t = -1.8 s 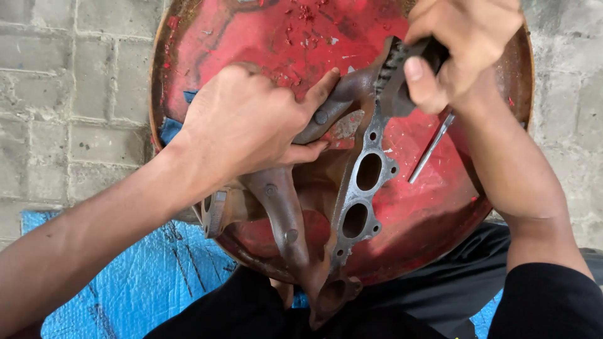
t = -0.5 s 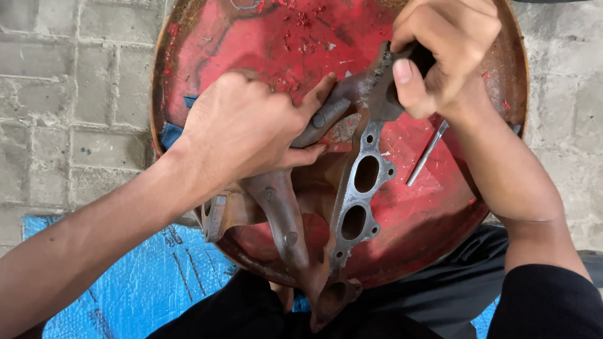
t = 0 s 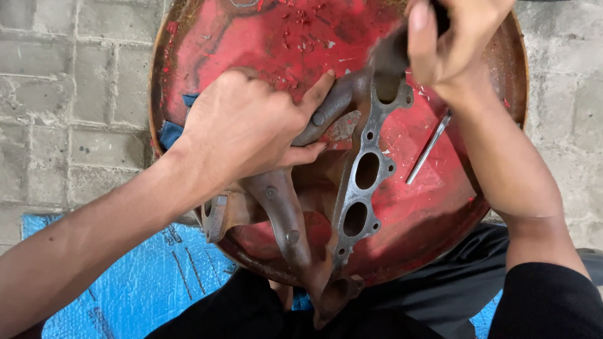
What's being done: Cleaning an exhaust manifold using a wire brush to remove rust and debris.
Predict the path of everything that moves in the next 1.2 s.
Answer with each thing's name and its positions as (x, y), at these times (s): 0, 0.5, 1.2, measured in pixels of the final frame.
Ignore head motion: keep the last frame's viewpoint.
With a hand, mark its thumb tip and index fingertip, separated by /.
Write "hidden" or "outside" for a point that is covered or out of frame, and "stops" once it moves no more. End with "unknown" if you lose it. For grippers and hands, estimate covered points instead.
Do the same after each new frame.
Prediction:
dark-handled wire brush: (410, 50) (412, 34) (413, 40)

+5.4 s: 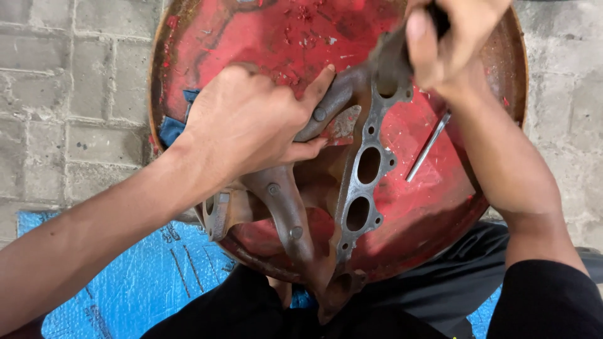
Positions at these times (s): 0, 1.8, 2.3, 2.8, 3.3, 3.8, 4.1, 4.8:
dark-handled wire brush: (413, 40) (407, 61) (406, 57) (409, 32) (405, 67) (415, 30) (412, 51) (404, 71)
right hand: (411, 27)/(406, 37) (396, 52)/(400, 48) (412, 30)/(406, 42) (403, 28)/(410, 35) (396, 52)/(398, 49) (411, 4)/(412, 22) (405, 35)/(403, 38) (398, 62)/(394, 51)

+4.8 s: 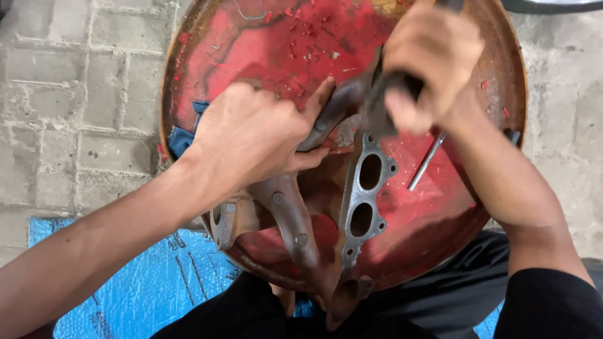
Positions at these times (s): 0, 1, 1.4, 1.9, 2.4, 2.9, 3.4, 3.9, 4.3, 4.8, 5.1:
dark-handled wire brush: (399, 87) (403, 79) (398, 88) (406, 62) (405, 74) (408, 67) (410, 62) (400, 85) (405, 74) (413, 47) (411, 49)
right hand: (392, 79)/(390, 68) (396, 85)/(391, 65) (392, 96)/(387, 69) (404, 53)/(404, 51) (397, 78)/(396, 60) (403, 71)/(398, 56) (400, 70)/(399, 58) (395, 92)/(391, 69) (400, 78)/(397, 61) (411, 36)/(412, 40) (409, 43)/(405, 45)

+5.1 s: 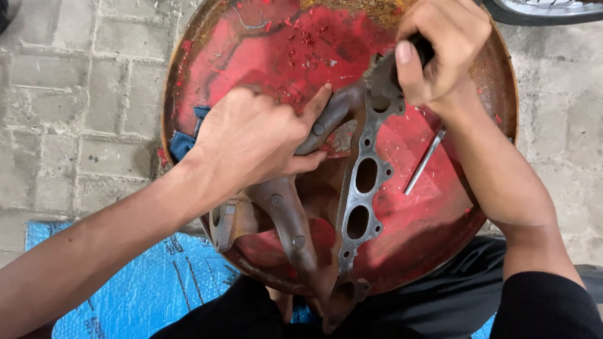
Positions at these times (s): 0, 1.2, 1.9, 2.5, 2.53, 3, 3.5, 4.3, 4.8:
dark-handled wire brush: (403, 60) (396, 88) (396, 82) (404, 61) (402, 65) (396, 86) (400, 65) (397, 70) (396, 92)
right hand: (401, 54)/(398, 56) (390, 94)/(391, 72) (389, 91)/(390, 69) (398, 53)/(400, 55) (400, 50)/(402, 53) (387, 88)/(392, 71) (397, 60)/(401, 59) (395, 65)/(399, 61) (388, 95)/(387, 76)

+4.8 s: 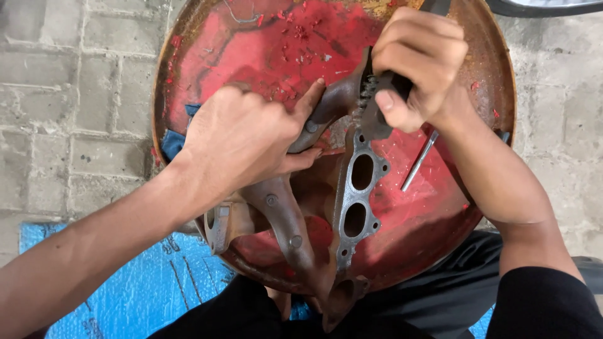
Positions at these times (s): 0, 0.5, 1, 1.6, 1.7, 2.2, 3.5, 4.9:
dark-handled wire brush: (392, 89) (412, 59) (427, 84) (431, 94) (433, 94) (427, 98) (422, 103) (416, 105)
right hand: (384, 92)/(383, 72) (426, 22)/(406, 40) (435, 63)/(421, 69) (431, 94)/(424, 82) (432, 95)/(424, 82) (427, 92)/(424, 81) (417, 99)/(417, 83) (412, 95)/(409, 87)

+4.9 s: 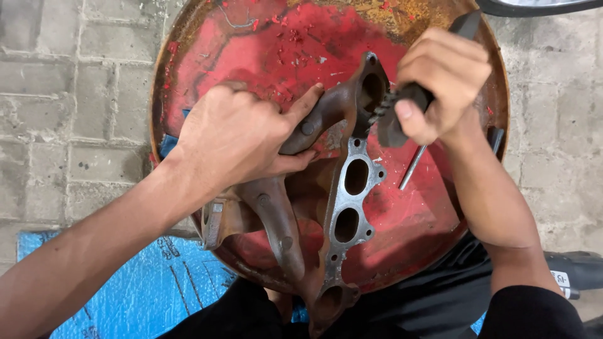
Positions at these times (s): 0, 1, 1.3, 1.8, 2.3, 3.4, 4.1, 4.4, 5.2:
dark-handled wire brush: (409, 104) (416, 51) (431, 19) (425, 40) (415, 52) (377, 77) (370, 81) (373, 81) (391, 86)
right hand: (405, 94)/(402, 86) (460, 37)/(416, 38) (410, 25)/outside (421, 31)/(425, 6) (406, 68)/(416, 27) (366, 144)/(354, 60) (368, 141)/(335, 53) (370, 146)/(366, 44) (383, 149)/(381, 52)

